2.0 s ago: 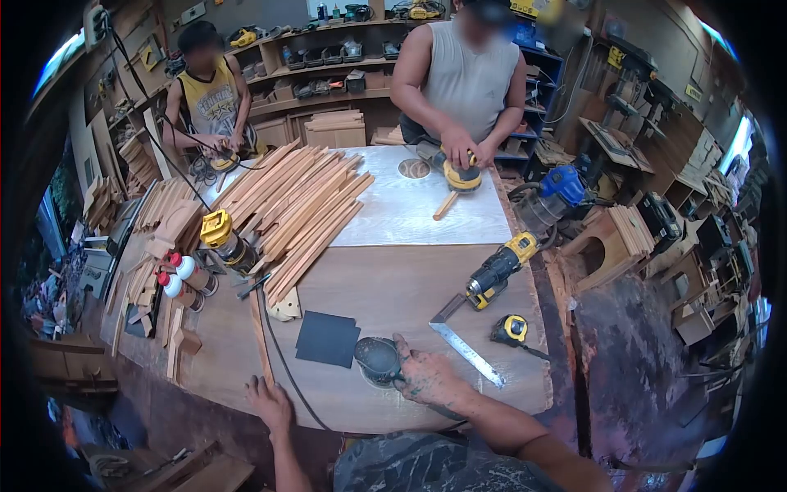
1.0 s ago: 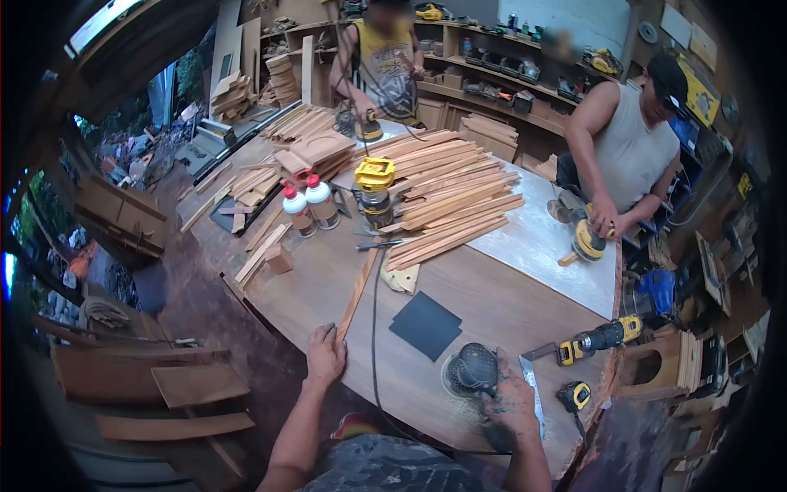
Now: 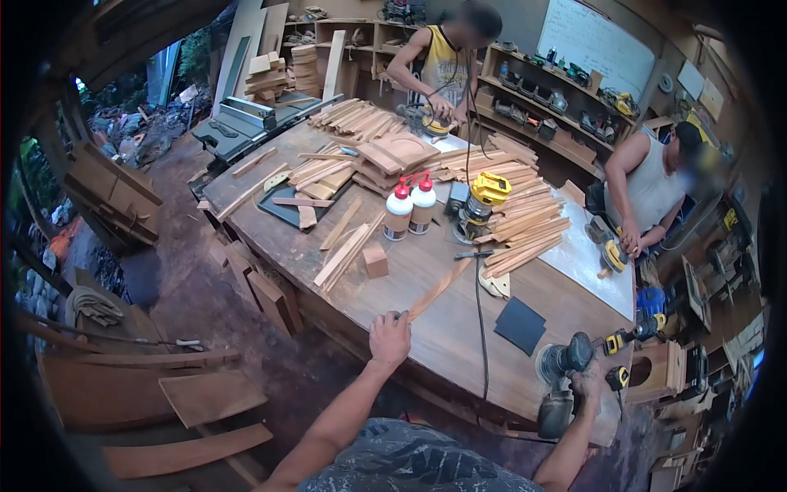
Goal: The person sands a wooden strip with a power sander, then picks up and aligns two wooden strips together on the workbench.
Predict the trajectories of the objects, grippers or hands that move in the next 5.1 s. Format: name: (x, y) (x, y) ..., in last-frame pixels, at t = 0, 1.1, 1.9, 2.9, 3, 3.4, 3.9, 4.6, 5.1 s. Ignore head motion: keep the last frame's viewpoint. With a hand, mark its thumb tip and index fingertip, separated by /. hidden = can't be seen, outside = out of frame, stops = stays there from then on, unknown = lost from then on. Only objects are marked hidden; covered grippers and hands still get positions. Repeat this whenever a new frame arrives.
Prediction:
long mitred wooden strip: (435, 290) (437, 289) (437, 289) (418, 291) (418, 291) (418, 291) (418, 291) (423, 285) (425, 284)
short mitred wooden strip: (344, 250) (344, 250) (344, 250) (344, 250) (350, 245) (348, 225) (339, 237) (331, 225) (332, 225)
left hand: (408, 327)/(405, 312) (408, 326)/(406, 312) (409, 326)/(405, 312) (337, 261)/(331, 251) (337, 263)/(330, 254) (333, 236)/(328, 226) (317, 259)/(315, 244) (328, 245)/(329, 247) (336, 246)/(338, 246)
right hand: (571, 378)/(580, 362) (574, 376)/(586, 357) (574, 376)/(588, 356) (580, 368)/(600, 343) (573, 362)/(594, 341) (433, 348)/(462, 331) (394, 313)/(420, 309) (393, 306)/(422, 296) (396, 303)/(424, 289)

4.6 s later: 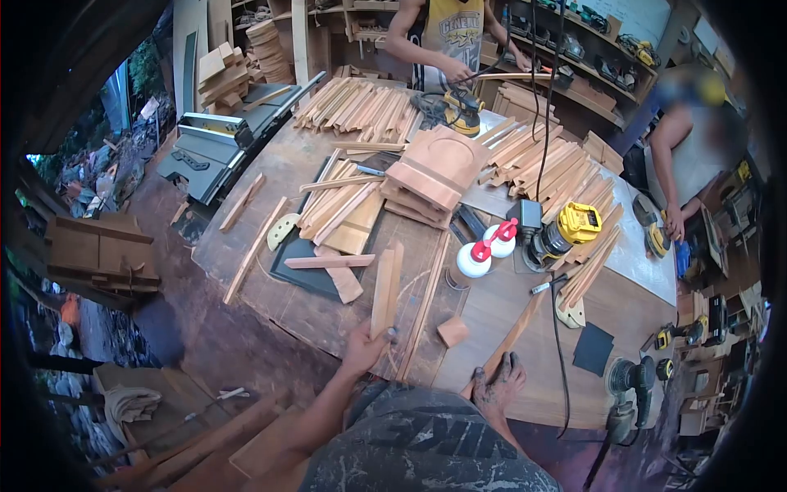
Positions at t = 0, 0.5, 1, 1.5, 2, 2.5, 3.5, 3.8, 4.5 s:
long mitred wooden strip: (507, 343) (509, 341) (509, 342) (512, 341) (522, 349) (536, 390) (518, 393) (532, 386) (596, 392)
short mitred wooden strip: (382, 294) (386, 299) (384, 293) (388, 292) (390, 290) (391, 289) (397, 294) (397, 304) (440, 319)
short mitred wooden strip: (395, 285) (398, 300) (398, 299) (399, 282) (402, 288) (404, 290) (412, 298) (417, 306) (428, 308)
left hand: (391, 331)/(391, 327) (405, 335)/(405, 331) (408, 327)/(406, 327) (407, 331)/(399, 329) (402, 324)/(395, 323) (404, 322)/(401, 323) (402, 328)/(402, 324) (400, 344)/(401, 330) (418, 345)/(421, 324)
right hand: (478, 374)/(508, 356) (481, 370)/(509, 349) (481, 370)/(509, 352) (482, 374)/(511, 354) (512, 369)/(533, 353) (542, 402)/(524, 385) (512, 408)/(505, 405) (509, 422)/(518, 407) (566, 394)/(580, 383)

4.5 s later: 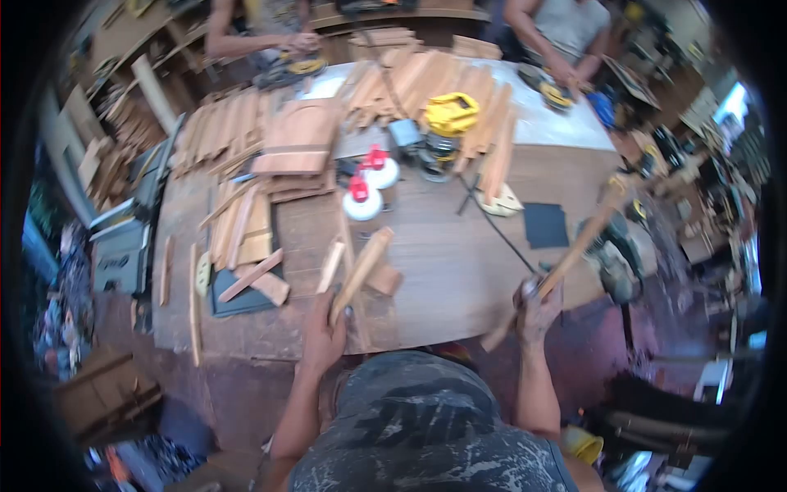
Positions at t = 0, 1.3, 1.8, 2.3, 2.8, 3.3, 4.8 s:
long mitred wooden strip: (561, 266) (512, 217) (489, 259) (489, 256) (494, 259) (498, 262) (493, 276)
short mitred wooden strip: (360, 274) (404, 262) (383, 254) (396, 250) (402, 248) (406, 251) (411, 247)
left hand: (345, 309)/(337, 289) (392, 287)/(383, 261) (368, 283)/(360, 253) (394, 280)/(382, 246) (391, 269)/(387, 245) (391, 273)/(389, 245) (427, 251)/(434, 217)
right hand: (527, 283)/(538, 265) (538, 263)/(545, 231) (529, 300)/(524, 269) (524, 303)/(522, 268) (525, 305)/(524, 269) (527, 308)/(526, 272) (530, 319)/(527, 281)

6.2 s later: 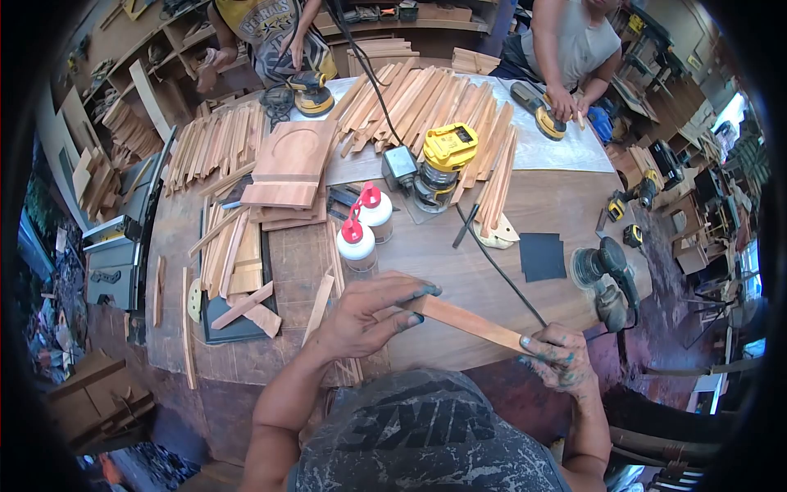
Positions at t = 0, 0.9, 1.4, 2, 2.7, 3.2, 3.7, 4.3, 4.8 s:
long mitred wooden strip: (481, 327) (527, 336) (537, 341) (529, 350) (527, 335) (542, 315) (522, 323) (511, 330) (499, 356)
short mitred wooden strip: (400, 304) hidden hidden hidden hidden (440, 265) (429, 285) (437, 289) (431, 281)
left hand: (418, 323)/(429, 289) (458, 338)/(467, 310) (456, 332)/(459, 307) (456, 327)/(459, 306) (459, 345)/(465, 312) (456, 337)/(468, 327) (430, 348)/(440, 337) (437, 319)/(426, 306) (430, 317)/(415, 303)
right hand: (524, 358)/(520, 341) (502, 348)/(493, 323) (479, 343)/(469, 311) (473, 342)/(476, 309) (480, 345)/(478, 321) (484, 343)/(477, 329) (460, 348)/(459, 334) (448, 347)/(441, 338) (443, 355)/(437, 337)

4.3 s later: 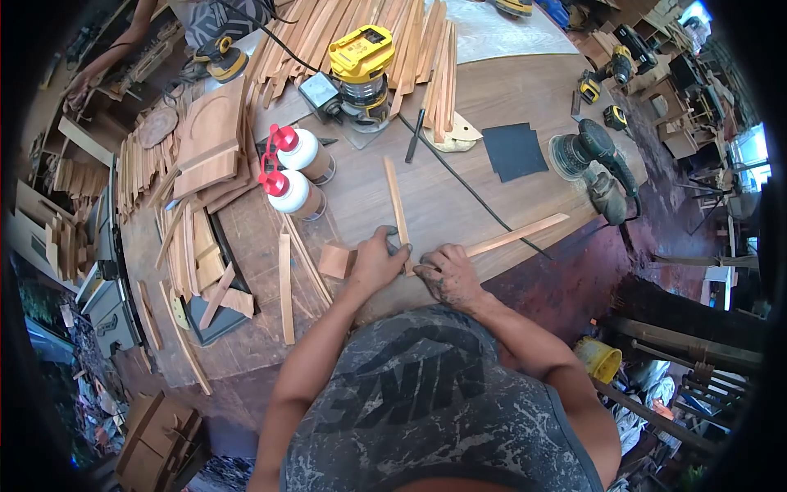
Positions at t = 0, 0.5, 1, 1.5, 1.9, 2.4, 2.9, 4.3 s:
long mitred wooden strip: (494, 242) (488, 276) (487, 268) stops
short mitred wooden strip: (398, 214) (389, 207) (379, 206) (388, 210) (400, 206) stops
left hand: (407, 248)/(392, 236) (399, 248)/(380, 236) (393, 244)/(377, 240) (399, 246)/(384, 239) (403, 244)/(392, 235) (395, 264)/(390, 251) (398, 273)/(395, 253) (394, 270)/(396, 256)
right hand: (428, 277)/(417, 268) (423, 288)/(411, 269) (419, 277)/(411, 266) (415, 275)/(408, 264) (412, 277)/(407, 266) (411, 276)/(407, 261) (413, 273)/(406, 242) (413, 276)/(403, 248)

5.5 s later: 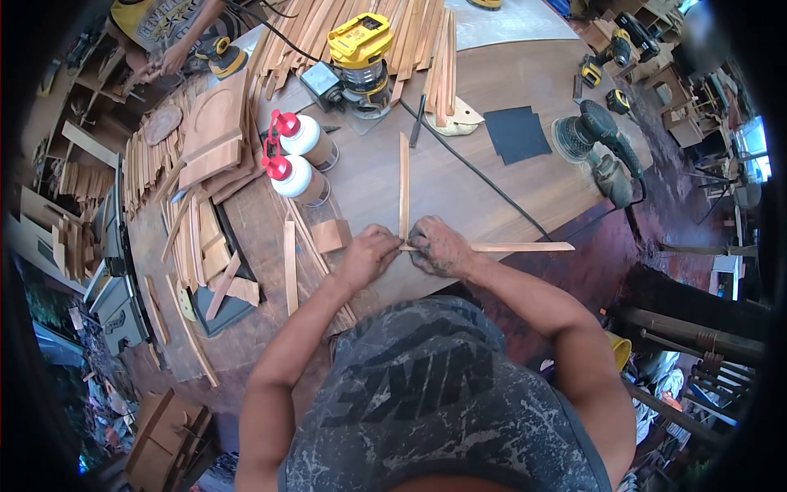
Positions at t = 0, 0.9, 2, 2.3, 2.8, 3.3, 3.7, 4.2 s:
right hand: (416, 262)/(413, 248) (414, 261)/(410, 231) (415, 262)/(411, 246) stops

